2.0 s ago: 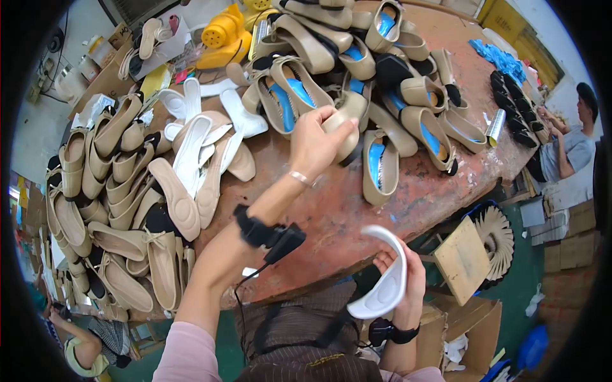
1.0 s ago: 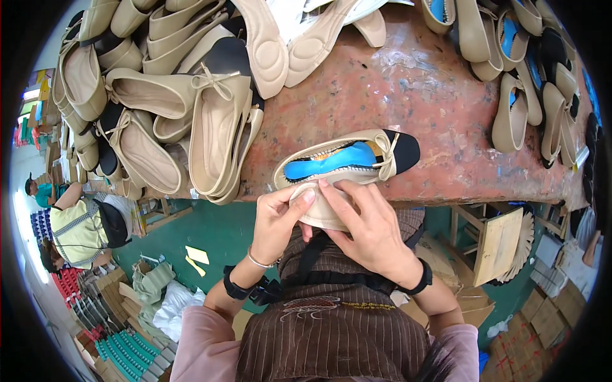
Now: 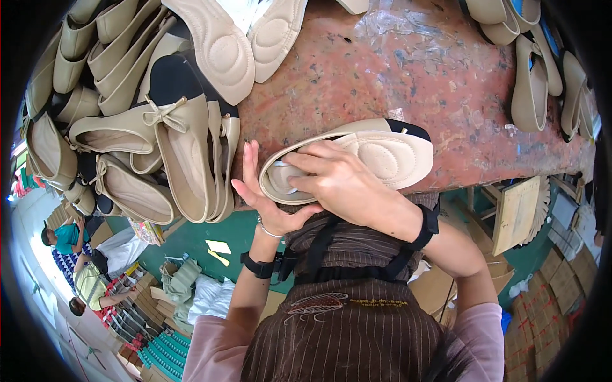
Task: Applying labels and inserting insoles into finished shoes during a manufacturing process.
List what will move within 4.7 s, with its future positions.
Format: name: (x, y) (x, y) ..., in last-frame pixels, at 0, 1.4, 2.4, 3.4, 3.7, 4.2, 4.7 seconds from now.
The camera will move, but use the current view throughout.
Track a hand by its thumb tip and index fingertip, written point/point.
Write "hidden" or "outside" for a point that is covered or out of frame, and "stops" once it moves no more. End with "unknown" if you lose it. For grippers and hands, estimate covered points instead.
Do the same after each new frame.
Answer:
beige flat shoe with black toe: (344, 158) (373, 141) (383, 134) (147, 112) (176, 143) (161, 146) (161, 146)
beige and white insole: (354, 164) (372, 141) (377, 150) (156, 134) (181, 164) (168, 171) (168, 171)
beige and white insole: (277, 29) (277, 29) (277, 29) (277, 29) (298, 11) (394, 67) (568, 208)
beige and white insole: outside outside outside outside outside (391, 11) outside
left hand: (326, 211)/(226, 180) (359, 212)/(353, 177) (373, 211)/(365, 195) (195, 205)/(182, 203) (214, 203)/(200, 201) (328, 37)/(339, 39) (470, 26)/outside
right hand: (314, 196)/(300, 180) (393, 90)/(398, 71) (370, 138)/(377, 108) (338, 30)/(339, 28) (310, 17)/(318, 16) (396, 74)/(381, 50) (556, 183)/(536, 145)

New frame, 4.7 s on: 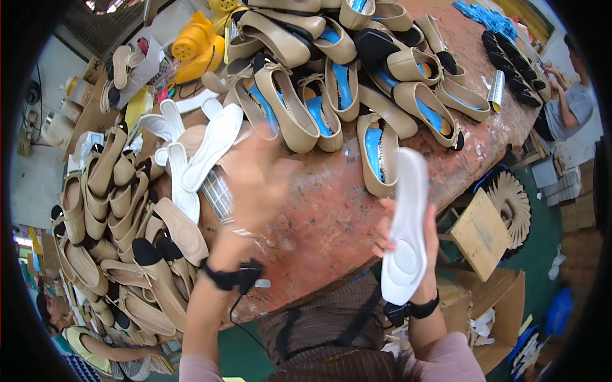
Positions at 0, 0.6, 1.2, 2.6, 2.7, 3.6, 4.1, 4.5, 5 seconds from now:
beige flat shoe with black toe: hidden (287, 266) (270, 285) (271, 284) (268, 285) (268, 286) (273, 283) (296, 260) (297, 258)
beige and white insole: (406, 227) (398, 250) (330, 290) (318, 274) (299, 280) (276, 288) (267, 284) (281, 274) (288, 276)
beige flat shoe with black toe: hidden (337, 224) (217, 233) stops
left hand: (283, 171)/(257, 137) (278, 306)/(269, 302) (256, 309)/(250, 307) (252, 310)/(243, 299) (263, 308)/(235, 291) (269, 318)/(226, 286) (252, 302)/(240, 293) (310, 316)/(299, 294) (308, 318)/(301, 301)
right hand: (423, 208)/(382, 202) (423, 227)/(399, 210) (322, 293)/(337, 249) (327, 278)/(312, 260) (295, 294)/(280, 285) (264, 314)/(247, 303) (274, 302)/(259, 295) (293, 263)/(287, 248) (291, 261)/(281, 240)

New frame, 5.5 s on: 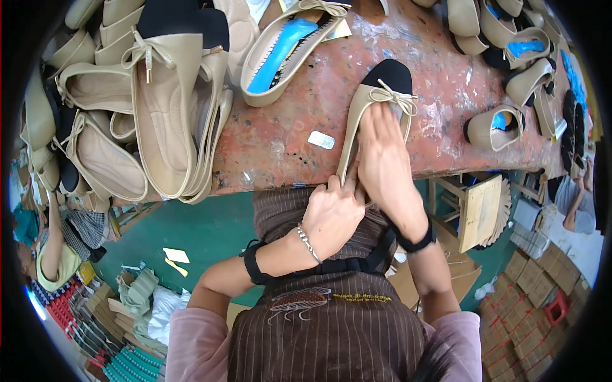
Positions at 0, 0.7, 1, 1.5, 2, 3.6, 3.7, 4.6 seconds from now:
beige flat shoe with black toe: (377, 129) (379, 127) (381, 130) (377, 127) (365, 118) (151, 89) stops
beige and white insole: (368, 145) (376, 139) (372, 147) (368, 156) (361, 118) (145, 125) stops
beige flat shoe with black toe: (289, 50) (289, 50) (289, 50) (289, 50) (289, 50) (334, 196) (335, 197) (373, 182)
left hand: (354, 206)/(348, 188) (353, 211)/(348, 194) (356, 208)/(352, 186) (357, 204)/(361, 171) (348, 196)/(346, 173) (392, 184)/(359, 127) (390, 183)/(356, 131) (398, 195)/(381, 165)
right hand: (367, 138)/(366, 113) (362, 136)/(369, 104) (368, 125)/(377, 96) (369, 123)/(372, 110) (434, 160)/(423, 140) (373, 233)/(381, 218) (382, 232)/(389, 217) (416, 206)/(418, 173)

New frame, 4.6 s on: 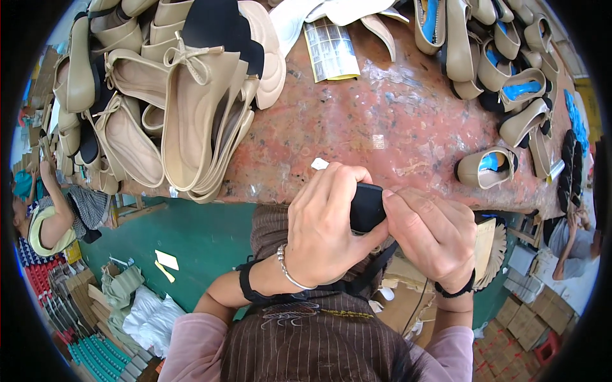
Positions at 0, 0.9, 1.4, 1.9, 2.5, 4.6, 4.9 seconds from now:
beige flat shoe with black toe: (363, 208) (334, 215) (320, 196) (324, 172) (308, 174) (359, 157) (363, 157)
beige and white insole: (352, 9) (352, 9) (352, 9) (487, 73) (355, 175) (362, 178) (359, 166)
left hand: (380, 214)/(366, 184) (368, 192)/(335, 149) (306, 214)/(295, 165) (295, 198)/(297, 173) (298, 206)/(254, 148) (332, 226)/(334, 206) (329, 225)/(337, 204)
right hand: (394, 223)/(394, 191) (481, 165)/(479, 160) (390, 34)/(389, 33) (523, 35)/(509, 15) (325, 191)/(321, 174) (350, 186)/(349, 160) (353, 166)/(358, 143)

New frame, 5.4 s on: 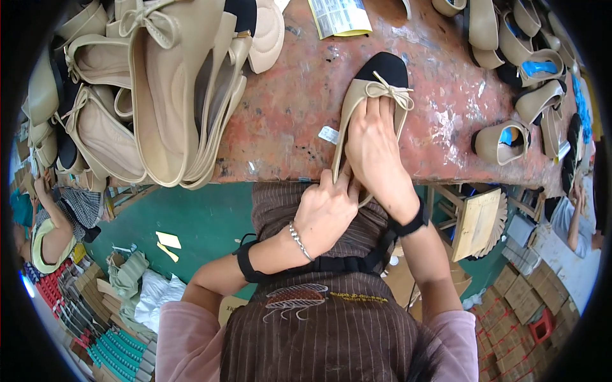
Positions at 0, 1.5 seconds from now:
left hand: (346, 207)/(344, 187) (357, 199)/(357, 172)
right hand: (360, 127)/(365, 100) (354, 130)/(356, 120)

